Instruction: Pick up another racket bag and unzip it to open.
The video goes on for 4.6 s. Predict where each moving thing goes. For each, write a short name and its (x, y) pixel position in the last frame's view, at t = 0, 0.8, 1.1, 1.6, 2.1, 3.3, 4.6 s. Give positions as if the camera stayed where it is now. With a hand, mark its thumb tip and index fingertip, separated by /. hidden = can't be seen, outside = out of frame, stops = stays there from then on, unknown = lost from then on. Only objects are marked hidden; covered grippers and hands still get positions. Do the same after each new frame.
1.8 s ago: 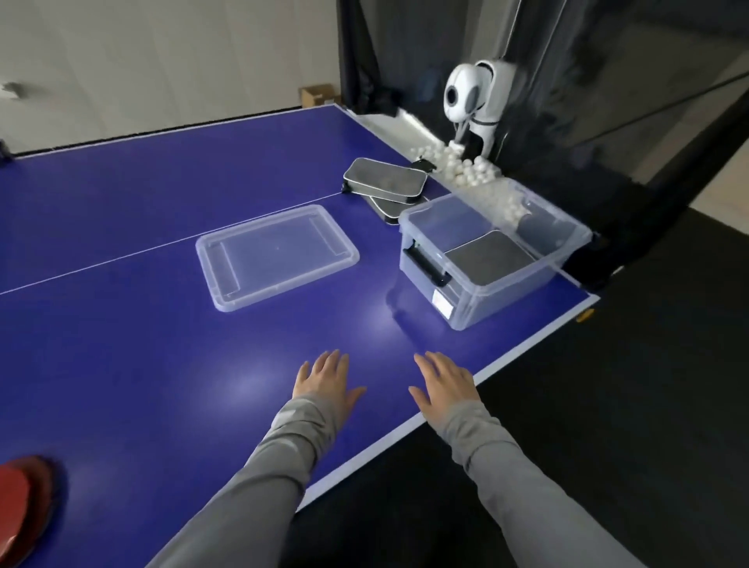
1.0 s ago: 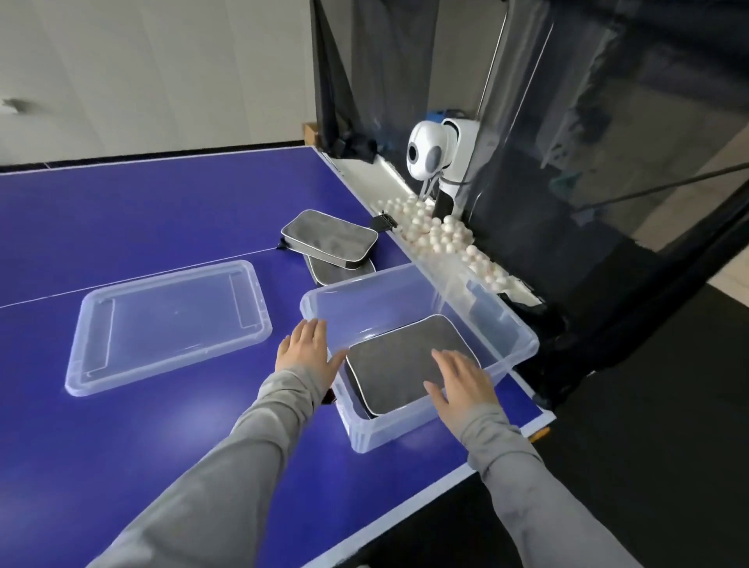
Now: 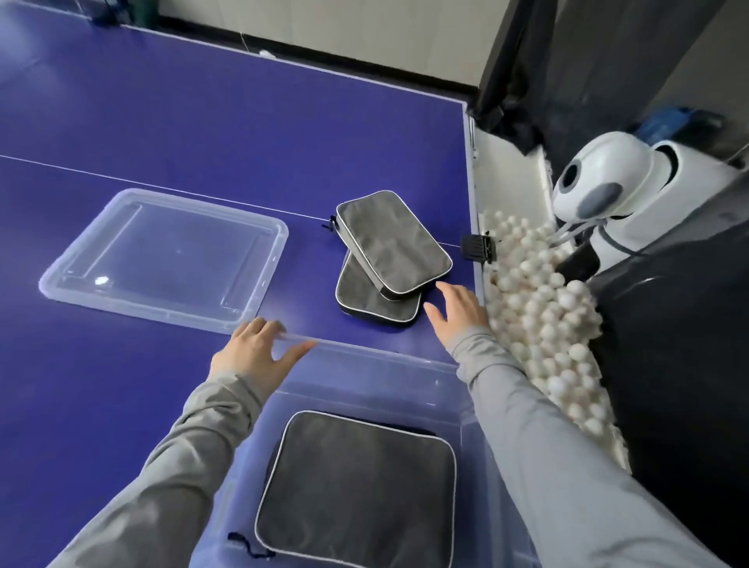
gray racket bag with white piping: (393, 242) (391, 244) (394, 240) (393, 214) (289, 299) outside outside
left hand: (309, 341)/(286, 339) (315, 328)/(285, 340) (318, 330)/(286, 340) (312, 338)/(286, 336) (185, 323)/(189, 316) outside outside
right hand: (428, 303)/(439, 282) (421, 257)/(445, 251) (421, 254)/(442, 246) (425, 233)/(451, 224) (354, 328)/(383, 300) outside outside

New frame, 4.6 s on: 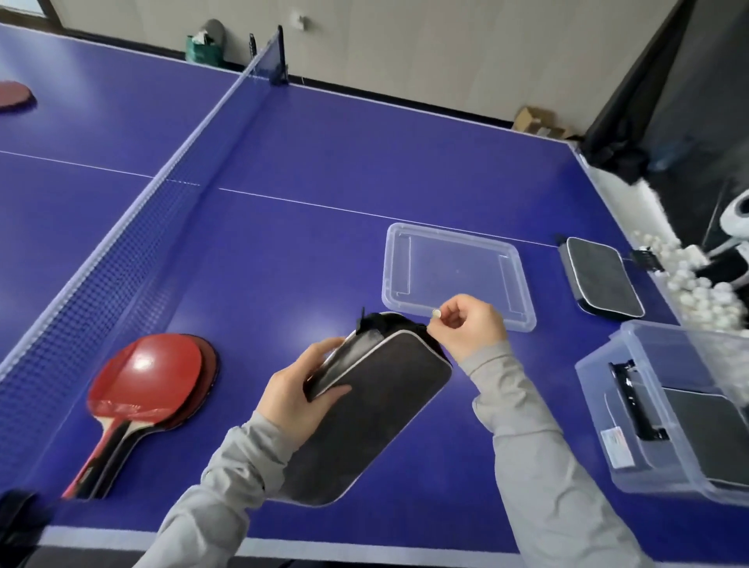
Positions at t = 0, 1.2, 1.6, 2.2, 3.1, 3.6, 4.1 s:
gray racket bag with white piping: (357, 412) (352, 374) (355, 342) (363, 341) (393, 406) (421, 420) (417, 431)
left hand: (346, 390)/(344, 344) (305, 322)/(291, 302) (303, 311)/(278, 302) (318, 330)/(287, 341) (356, 366)/(338, 350) (424, 382)/(397, 356) (421, 392)/(408, 366)
right hand: (432, 315)/(438, 322) (444, 340)/(443, 341) (455, 380)/(456, 379) (435, 420)/(438, 421) (475, 391)/(465, 386) (437, 404)/(439, 403) (438, 411)/(432, 419)

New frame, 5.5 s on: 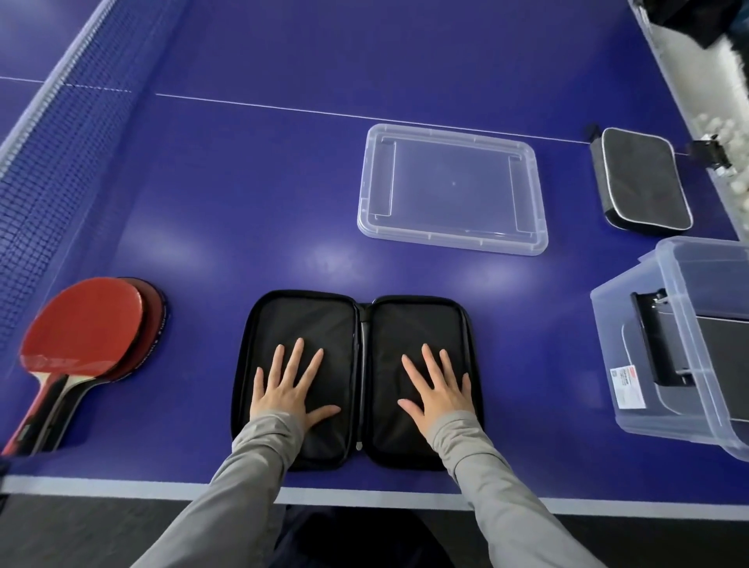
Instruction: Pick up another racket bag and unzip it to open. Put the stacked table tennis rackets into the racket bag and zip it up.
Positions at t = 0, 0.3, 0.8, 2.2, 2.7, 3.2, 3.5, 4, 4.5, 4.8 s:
stacked red table tennis rackets: (84, 347) (84, 347) (84, 347) (145, 322) (335, 335) (415, 369) (406, 357) (410, 357) stops
left hand: (340, 404)/(314, 346) (336, 400)/(316, 345) (107, 409)/(46, 375) (139, 387)/(115, 393) (328, 408)/(308, 406) (418, 435)/(397, 427) (419, 419)/(397, 416) (438, 423)/(407, 415) (420, 465)/(413, 428) (426, 459)/(417, 427)
right hand: (400, 399)/(406, 356) (400, 397)/(409, 352) (404, 397)/(424, 356) (436, 400)/(461, 366) (481, 398)/(501, 363) (491, 401)/(503, 365) (483, 404)/(492, 369) (477, 414)/(487, 402) (470, 434)/(483, 432) (471, 434)/(482, 432)

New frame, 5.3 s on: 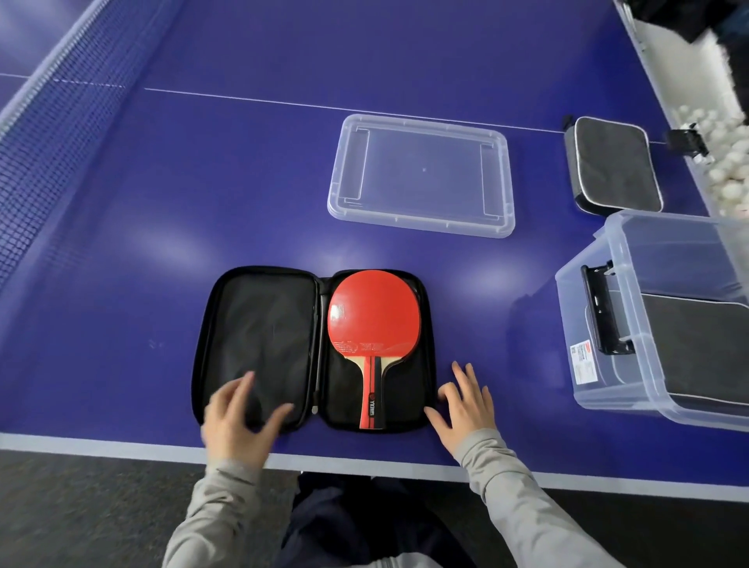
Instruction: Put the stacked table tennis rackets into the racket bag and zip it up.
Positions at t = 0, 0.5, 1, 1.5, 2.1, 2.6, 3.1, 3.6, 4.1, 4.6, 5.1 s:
gray racket bag with white piping: (316, 348) (316, 349) (370, 339) (380, 354) (387, 355) (391, 350) (353, 305) (345, 292) (342, 292) (338, 291) (339, 285)
left hand: (290, 404)/(253, 377) (206, 392)/(195, 374) (409, 418)/(399, 374) (343, 348)/(309, 334) (369, 339)/(336, 324) (381, 335)/(340, 312) (339, 295)/(298, 309) (338, 287)/(295, 311) (333, 286)/(291, 309) (323, 283)/(281, 300) (319, 278)/(278, 291)
right hand: (427, 407)/(441, 401) (428, 405)/(439, 384) (395, 340)/(410, 337) (422, 361)/(433, 360) (436, 356)/(442, 340) (449, 345)/(447, 327) (409, 376)/(422, 368) (382, 359)/(396, 365) (387, 363)/(392, 371) (408, 367)/(411, 378) (423, 347)/(430, 354)

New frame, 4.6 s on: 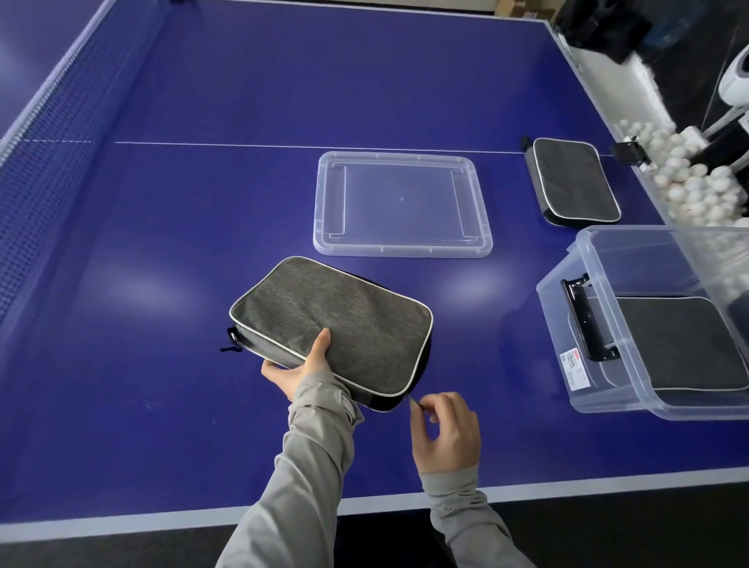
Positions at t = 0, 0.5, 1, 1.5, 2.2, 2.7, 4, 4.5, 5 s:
gray racket bag with white piping: (336, 329) (336, 323) (331, 336) (326, 340) (351, 370) (335, 376) (301, 339) (292, 298) (409, 318)
left hand: (324, 325)/(282, 346) (320, 321)/(279, 337) (312, 334)/(278, 348) (306, 346)/(271, 333) (324, 379)/(305, 326) (320, 383)/(313, 317) (283, 341)/(257, 306) (275, 312)/(251, 308) (257, 311)/(271, 299)
right hand: (416, 399)/(420, 410) (427, 376)/(435, 383) (442, 346)/(449, 354) (434, 339)/(440, 342) (431, 316)/(434, 311) (447, 302)/(446, 293) (391, 310)/(413, 278) (359, 335)/(400, 313) (495, 351)/(534, 319)

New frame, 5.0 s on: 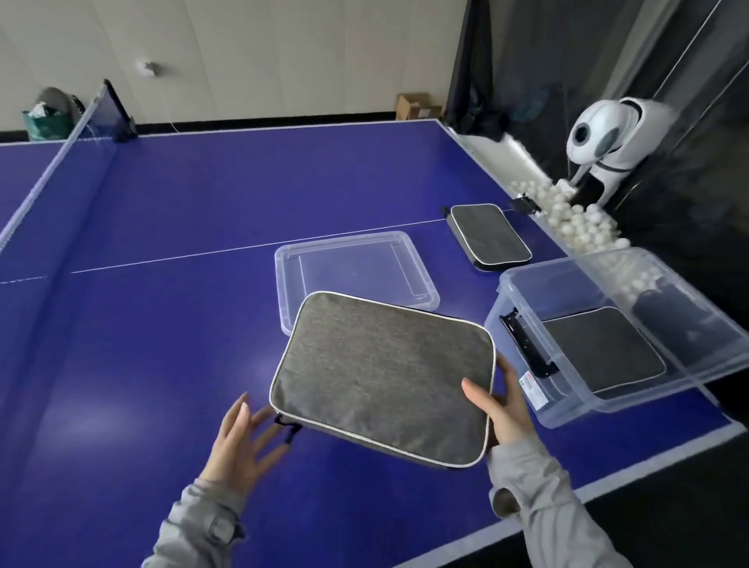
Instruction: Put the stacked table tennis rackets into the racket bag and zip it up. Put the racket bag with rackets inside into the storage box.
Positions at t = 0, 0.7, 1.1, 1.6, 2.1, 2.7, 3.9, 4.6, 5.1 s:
gray racket bag with white piping: (384, 377) (669, 406) (695, 326) (637, 301) (608, 337) (609, 340) (662, 371) hidden hidden
left hand: (247, 404)/(257, 389) (578, 410)/(531, 364) (634, 330)/(579, 305) (591, 319)/(553, 303) (576, 348)/(532, 336) (572, 355)/(526, 338) outside outside outside
right hand: (459, 388)/(482, 354) (745, 384)/(742, 352) outside/(746, 279) (682, 286)/(679, 264) (644, 333)/(635, 307) (640, 338)/(638, 309) outside outside outside

